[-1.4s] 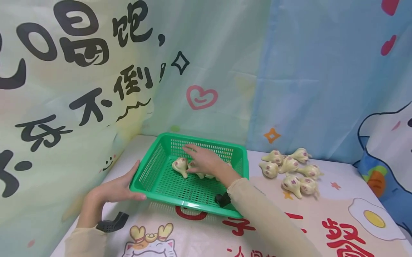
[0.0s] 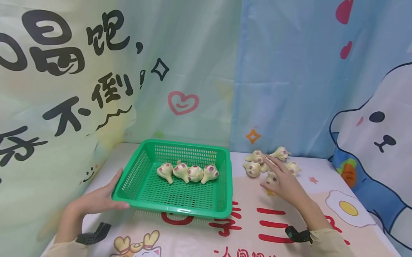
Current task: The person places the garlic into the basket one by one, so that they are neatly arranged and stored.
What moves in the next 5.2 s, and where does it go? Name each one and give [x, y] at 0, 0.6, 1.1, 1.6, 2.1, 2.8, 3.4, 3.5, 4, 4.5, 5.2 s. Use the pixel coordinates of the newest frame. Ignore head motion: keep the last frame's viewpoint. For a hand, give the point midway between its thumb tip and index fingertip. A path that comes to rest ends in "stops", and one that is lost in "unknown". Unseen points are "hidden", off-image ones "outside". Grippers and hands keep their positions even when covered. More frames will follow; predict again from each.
white garlic bulb with purple marks: [272, 179] [272, 179] [272, 183] [272, 183] [271, 183] [269, 182] [267, 180] [265, 180] [262, 177] [258, 175] [251, 171]
right hand: [266, 170] [278, 182] [276, 184] [275, 183] [274, 183] [273, 182] [270, 180] [269, 180] [267, 178] [263, 176] [255, 172]

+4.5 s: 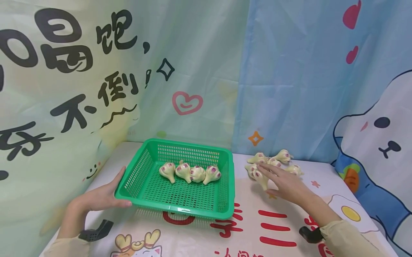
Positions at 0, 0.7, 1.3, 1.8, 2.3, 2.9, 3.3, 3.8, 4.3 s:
white garlic bulb with purple marks: [260, 177] [254, 173] [244, 167] [233, 161] [220, 160] [199, 160] [188, 161] [180, 168] [171, 173]
right hand: [265, 179] [258, 174] [250, 167] [239, 163] [225, 161] [206, 161] [196, 161] [187, 168] [178, 175]

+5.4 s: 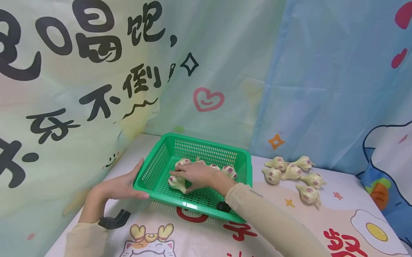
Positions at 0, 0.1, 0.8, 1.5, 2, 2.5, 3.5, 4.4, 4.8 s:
right hand: [184, 182] [184, 182] [200, 166] [279, 146] [316, 148] [313, 149] [305, 159] [301, 163] [298, 165]

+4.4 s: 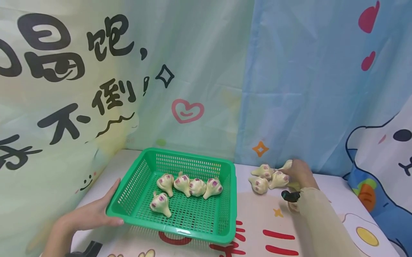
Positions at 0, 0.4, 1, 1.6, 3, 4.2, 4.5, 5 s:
white garlic bulb with purple marks: [288, 166] [286, 165] [289, 164] [290, 162] [276, 167] [232, 167] [217, 171] [191, 181]
right hand: [288, 168] [285, 171] [287, 166] [291, 161] [280, 167] [240, 168] [225, 170] [200, 179]

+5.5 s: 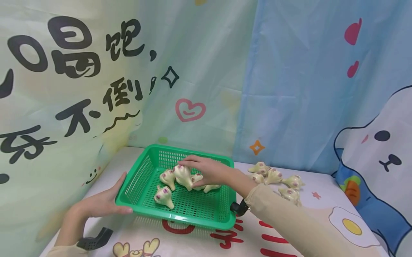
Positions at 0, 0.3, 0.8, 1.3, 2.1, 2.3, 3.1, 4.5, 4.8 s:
white garlic bulb with purple marks: [183, 176] [179, 179] [174, 189] [173, 190] [173, 191] [173, 192] [176, 195] stops
right hand: [191, 175] [187, 180] [182, 189] [181, 190] [181, 191] [181, 192] [201, 170] [291, 190] [292, 191]

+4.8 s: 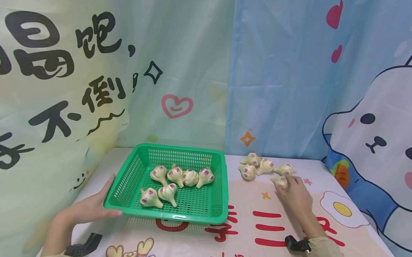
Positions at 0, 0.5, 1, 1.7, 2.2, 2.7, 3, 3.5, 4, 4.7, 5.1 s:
white garlic bulb with purple marks: [281, 183] [280, 183] [278, 182] [275, 182] [277, 181] [276, 181] [276, 180] [271, 180] [264, 180] [251, 175] [243, 170]
right hand: [284, 179] [286, 180] [279, 180] [277, 178] [279, 177] [279, 178] [278, 178] [273, 179] [266, 179] [254, 174] [246, 171]

